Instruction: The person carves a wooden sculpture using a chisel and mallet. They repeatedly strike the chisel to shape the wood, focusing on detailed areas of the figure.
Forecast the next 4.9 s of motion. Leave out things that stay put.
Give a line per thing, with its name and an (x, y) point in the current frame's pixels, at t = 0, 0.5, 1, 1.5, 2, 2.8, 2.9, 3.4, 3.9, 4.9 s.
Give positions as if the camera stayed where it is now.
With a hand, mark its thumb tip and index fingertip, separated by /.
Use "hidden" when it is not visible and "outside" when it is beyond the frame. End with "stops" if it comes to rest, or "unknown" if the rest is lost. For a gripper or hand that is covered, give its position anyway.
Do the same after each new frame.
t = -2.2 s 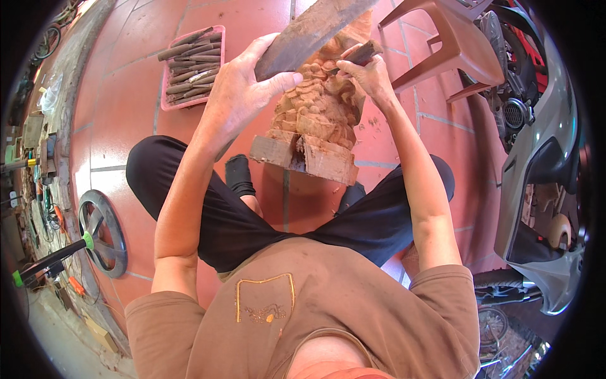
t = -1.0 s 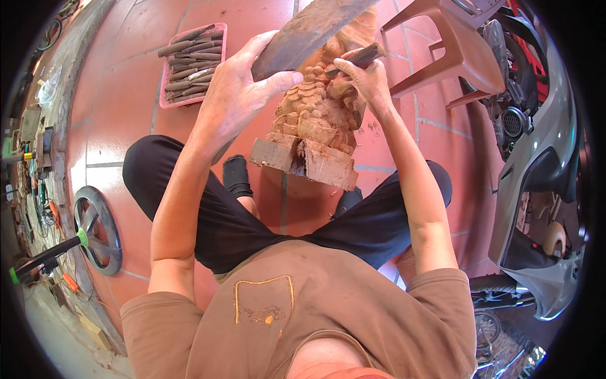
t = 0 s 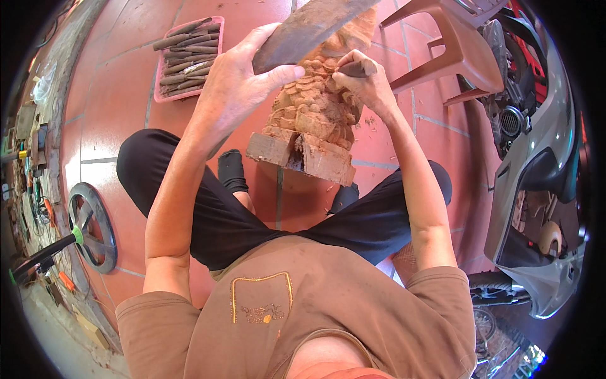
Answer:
long wooden mallet bar: (285, 45) (283, 45) (286, 47) (321, 80) (321, 73) (299, 54) (301, 54) (306, 59) (293, 49) (284, 46)
dark-handled carving chisel: (354, 69) (377, 66) (351, 73) (349, 84) (342, 78) (362, 70) (355, 70) (334, 69) (342, 70) (333, 58)
left hand: (300, 71)/(287, 34) (300, 69)/(286, 29) (307, 75)/(290, 31) (318, 105)/(317, 57) (319, 99)/(317, 54) (315, 80)/(303, 33) (317, 81)/(305, 33) (313, 90)/(304, 40) (311, 77)/(297, 32) (308, 74)/(291, 23)
right hand: (335, 73)/(342, 68) (356, 69)/(359, 68) (338, 86)/(341, 79) (331, 89)/(336, 81) (330, 85)/(341, 80) (346, 79)/(349, 73) (338, 81)/(343, 76) (321, 80)/(334, 72) (330, 83)/(339, 78) (319, 70)/(334, 56)

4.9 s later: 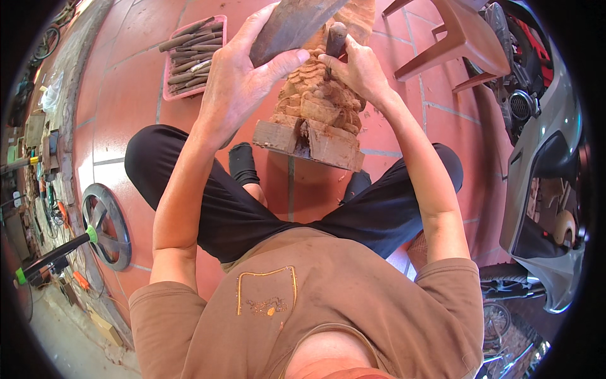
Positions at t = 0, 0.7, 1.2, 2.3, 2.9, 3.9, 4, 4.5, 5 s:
long wooden mallet bar: (280, 33) (296, 39) (283, 31) (291, 32) (266, 30) (289, 49) (292, 44) (277, 33) (269, 34)
dark-handled carving chisel: (334, 45) (333, 46) (361, 47) (329, 39) (343, 30) (325, 52) (323, 52) (314, 48) (324, 39)
left hand: (305, 57)/(286, 11) (295, 68)/(283, 29) (295, 57)/(280, 19) (304, 59)/(285, 16) (284, 50)/(268, 18) (293, 73)/(281, 29) (299, 71)/(285, 25) (284, 60)/(265, 20) (284, 57)/(266, 17)
right hand: (321, 58)/(335, 44) (318, 58)/(331, 45) (341, 53)/(353, 51) (316, 47)/(333, 39) (332, 38)/(332, 29) (317, 63)/(314, 49) (317, 63)/(313, 49) (310, 61)/(311, 46) (314, 53)/(316, 43)

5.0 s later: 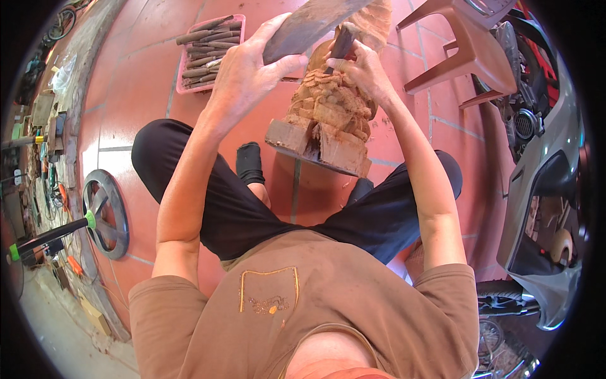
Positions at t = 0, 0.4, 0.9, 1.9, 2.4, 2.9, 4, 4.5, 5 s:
dark-handled carving chisel: (340, 47) (329, 54) (336, 50) (346, 47) (335, 55) (333, 55) (324, 55) (334, 49) (321, 53)
left hand: (304, 60)/(289, 20) (309, 65)/(295, 22) (310, 64)/(295, 20) (302, 58)/(282, 11) (310, 65)/(293, 19) (311, 70)/(298, 23) (299, 68)/(283, 28) (299, 70)/(284, 30) (297, 62)/(280, 22)
right hand: (329, 60)/(332, 50) (320, 67)/(324, 51) (327, 63)/(331, 51) (337, 59)/(337, 44) (329, 65)/(330, 43) (327, 67)/(329, 42) (317, 68)/(324, 46) (323, 59)/(333, 45) (312, 65)/(319, 44)

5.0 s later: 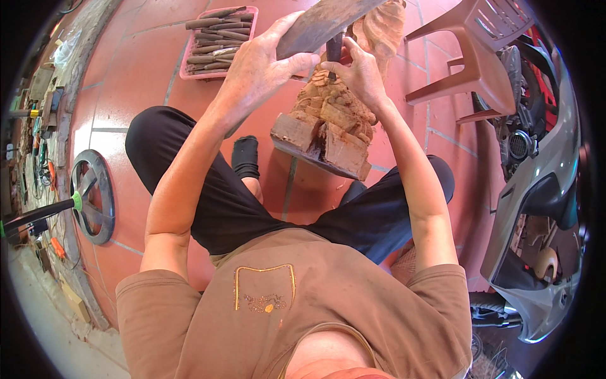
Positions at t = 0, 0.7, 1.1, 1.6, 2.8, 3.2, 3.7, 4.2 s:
long wooden mallet bar: (303, 34) (294, 40) (266, 61) (263, 61) (269, 50) (281, 45) (295, 39) (318, 32)
dark-handled carving chisel: (333, 54) (323, 56) (320, 52) (345, 43) (389, 49) (421, 82) (375, 75) (360, 77)
left hand: (317, 58)/(304, 17) (312, 67)/(296, 27) (289, 75)/(272, 44) (287, 71)/(268, 39) (287, 70)/(275, 46) (298, 59)/(290, 45) (310, 66)/(299, 41) (331, 54)/(323, 30)
right hand: (324, 64)/(333, 45) (319, 71)/(322, 47) (318, 66)/(322, 47) (334, 54)/(343, 39) (374, 59)/(386, 45) (412, 81)/(412, 70) (367, 76)/(364, 65) (350, 80)/(348, 68)

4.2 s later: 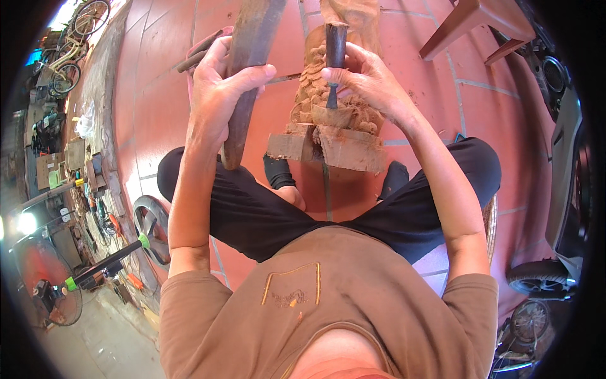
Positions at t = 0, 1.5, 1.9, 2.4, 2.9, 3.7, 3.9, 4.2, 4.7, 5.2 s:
long wooden mallet bar: (248, 52) (248, 52) (252, 58) (251, 58) (237, 42) (286, 50) (270, 26) (282, 49) (263, 37) (307, 53)
dark-handled carving chisel: (334, 63) (323, 66) (321, 73) (332, 74) (358, 69) (354, 74) (354, 73) (365, 66) (369, 71) (364, 76)
left hand: (270, 67)/(256, 44) (248, 84)/(255, 23) (254, 84)/(260, 16) (257, 86)/(262, 18) (263, 80)/outside (286, 81)/(300, 9) (296, 75)/outside (284, 83)/(299, 15) (292, 75)/outside (312, 77)/(325, 15)
right hand: (321, 73)/(321, 57) (314, 86)/(323, 66) (313, 94)/(321, 69) (323, 92)/(330, 76) (342, 84)/(346, 72) (341, 88)/(344, 76) (343, 89)/(345, 78) (353, 77)/(356, 67) stops

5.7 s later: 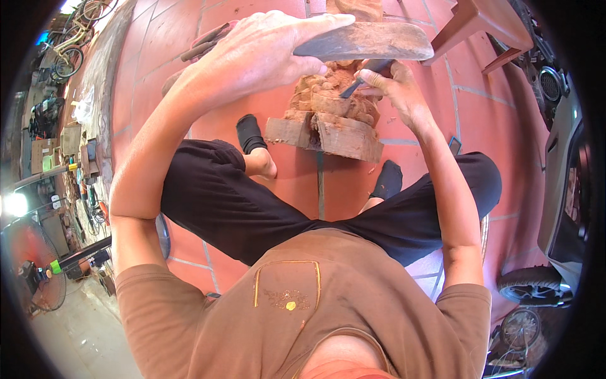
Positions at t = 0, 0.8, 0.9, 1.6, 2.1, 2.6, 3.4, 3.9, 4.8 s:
long wooden mallet bar: (312, 43) (205, 26) (199, 29) (216, 42) (222, 43) (216, 42) (221, 41) (221, 45) (268, 51)
dark-handled carving chisel: (365, 74) (307, 56) (301, 56) (297, 57) (321, 43) (331, 69) (314, 75) (362, 55) (336, 81)
left hand: (318, 65)/(340, 17) (238, 41)/outside (227, 44)/outside (231, 57)/(223, 11) (242, 59)/(235, 18) (242, 59)/(234, 11) (244, 64)/outside (245, 71)/(239, 10) (271, 85)/(273, 12)
right hand: (358, 72)/(360, 65) (295, 76)/(308, 47) (291, 76)/(303, 46) (290, 78)/(301, 53) (315, 62)/(328, 42) (318, 85)/(324, 66) (307, 97)/(315, 75) (341, 70)/(350, 51) (325, 99)/(328, 81)

